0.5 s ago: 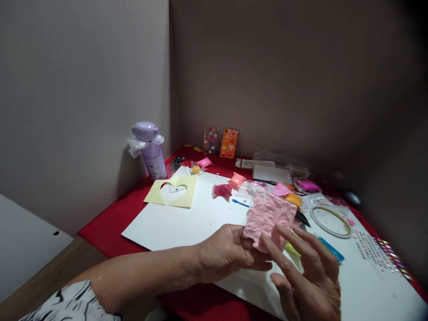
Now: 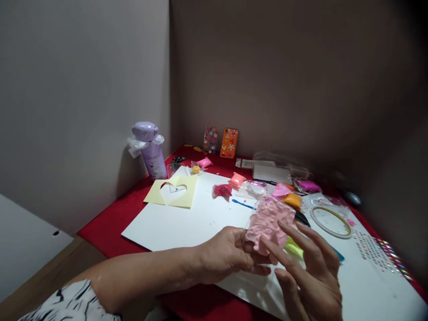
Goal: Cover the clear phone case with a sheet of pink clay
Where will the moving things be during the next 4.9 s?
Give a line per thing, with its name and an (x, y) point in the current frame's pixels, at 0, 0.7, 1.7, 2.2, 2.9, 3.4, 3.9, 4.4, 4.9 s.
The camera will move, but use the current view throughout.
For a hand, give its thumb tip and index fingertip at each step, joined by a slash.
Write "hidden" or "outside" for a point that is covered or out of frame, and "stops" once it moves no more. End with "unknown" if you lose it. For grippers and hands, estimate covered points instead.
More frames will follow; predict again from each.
left hand: (266, 273)/(270, 252) (259, 273)/(269, 253) (265, 274)/(266, 258) (264, 276)/(262, 259) (261, 268)/(260, 250) (259, 268)/(263, 251) (255, 271)/(263, 257) (256, 271)/(260, 253) (258, 275)/(264, 258)
right hand: (281, 267)/(269, 242) (274, 269)/(266, 244) (267, 277)/(259, 246) (266, 280)/(259, 247) (267, 274)/(259, 243) (262, 276)/(257, 243) (263, 281)/(254, 246) (267, 274)/(260, 246) (271, 281)/(260, 248)

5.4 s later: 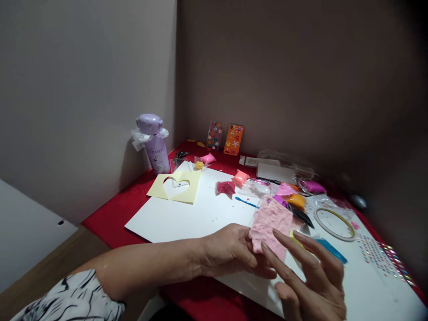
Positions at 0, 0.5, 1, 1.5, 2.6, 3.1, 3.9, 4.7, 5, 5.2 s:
clear phone case with pink clay: (271, 231) (269, 231) (270, 231) (271, 228) (274, 226) (278, 224) (277, 224) (279, 227) (274, 224) (275, 224)
left hand: (264, 274)/(266, 257) (255, 275)/(271, 260) (255, 277)/(270, 260) (259, 269)/(271, 253) (272, 251)/(275, 242) (272, 257)/(282, 243) (275, 256)/(282, 241) (272, 258)/(281, 247) (273, 253)/(278, 240) (271, 250)/(279, 237)
right hand: (275, 284)/(264, 248) (268, 285)/(258, 244) (269, 297)/(257, 246) (263, 275)/(258, 245) (277, 264)/(273, 241) (268, 272)/(265, 243) (275, 268)/(268, 238) (276, 265)/(269, 239) (285, 268)/(274, 246) (275, 265)/(270, 242)

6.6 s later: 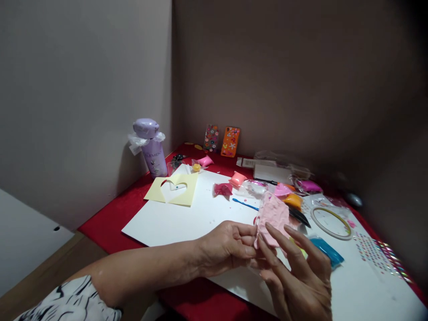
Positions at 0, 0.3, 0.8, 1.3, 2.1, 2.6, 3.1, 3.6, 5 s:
left hand: (266, 256)/(277, 244) (264, 258)/(272, 242) (262, 260)/(272, 238) (266, 258)/(278, 242) (266, 261)/(275, 247) (262, 261)/(275, 242) (264, 263)/(274, 247) (265, 267)/(270, 254) (268, 249)/(270, 219)
right hand: (268, 268)/(260, 241) (264, 276)/(258, 244) (266, 274)/(258, 248) (267, 267)/(261, 243) (280, 265)/(268, 241) (271, 268)/(263, 244) (270, 264)/(262, 243) (266, 262)/(263, 241) (290, 251)/(283, 229)

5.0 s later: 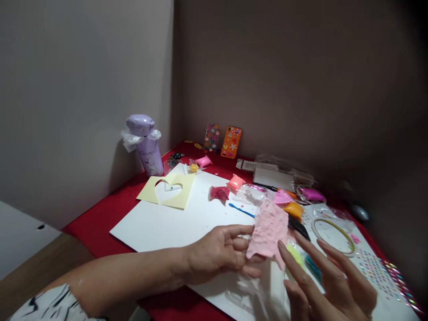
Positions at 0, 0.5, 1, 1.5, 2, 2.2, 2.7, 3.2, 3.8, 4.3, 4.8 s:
left hand: (261, 273)/(266, 234) (251, 256)/(258, 222) (251, 260)/(262, 230) (253, 264)/(266, 235) (252, 263)/(264, 232) (251, 262)/(263, 231) (251, 263)/(264, 233) (249, 266)/(264, 235) (249, 266)/(265, 234) (250, 266)/(264, 235) (250, 268)/(264, 239)
right hand: (285, 275)/(280, 249) (269, 282)/(264, 252) (271, 282)/(265, 251) (278, 285)/(268, 251) (270, 297)/(259, 258) (282, 296)/(267, 262) (281, 291)/(267, 257) (276, 290)/(268, 258) (285, 286)/(271, 257) (279, 287)/(267, 257) (264, 280)/(264, 255)

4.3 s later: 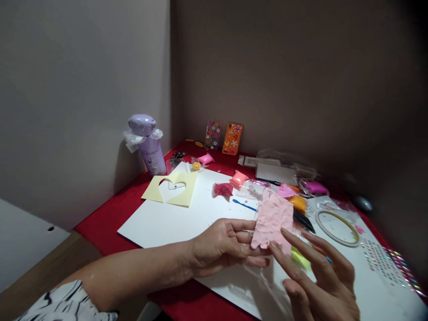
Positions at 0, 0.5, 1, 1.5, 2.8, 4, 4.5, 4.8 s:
left hand: (259, 257)/(270, 228) (258, 259)/(270, 231) (260, 257)/(271, 229) (258, 256)/(271, 227) (258, 258)/(273, 229) (252, 253)/(272, 223) (266, 265)/(277, 229) (265, 261)/(276, 232)
right hand: (287, 275)/(275, 248) (272, 270)/(271, 246) (270, 274)/(269, 248) (289, 272)/(279, 249) (284, 270)/(276, 247) (292, 266)/(284, 244) (276, 269)/(274, 245) (274, 272)/(271, 247)

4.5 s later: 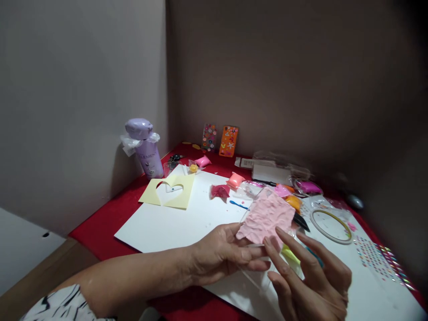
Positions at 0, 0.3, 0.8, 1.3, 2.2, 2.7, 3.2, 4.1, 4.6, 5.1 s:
clear phone case with pink clay: (266, 224) (266, 224) (268, 225) (267, 226) (262, 222) (266, 225) (266, 226) (269, 235) (271, 242) (276, 244)
left hand: (260, 263)/(271, 228) (260, 259)/(271, 231) (262, 260)/(270, 236) (262, 259)/(270, 237) (257, 255)/(267, 229) (260, 257)/(268, 233) (262, 261)/(271, 236) (261, 270)/(275, 232) (263, 279)/(279, 233) (266, 281)/(284, 237)
right hand: (271, 267)/(269, 244) (270, 270)/(266, 245) (273, 269)/(268, 244) (273, 274)/(268, 248) (276, 276)/(270, 249) (276, 274)/(270, 248) (284, 270)/(272, 241) (286, 270)/(272, 237) (289, 273)/(278, 230) (285, 275)/(274, 234)

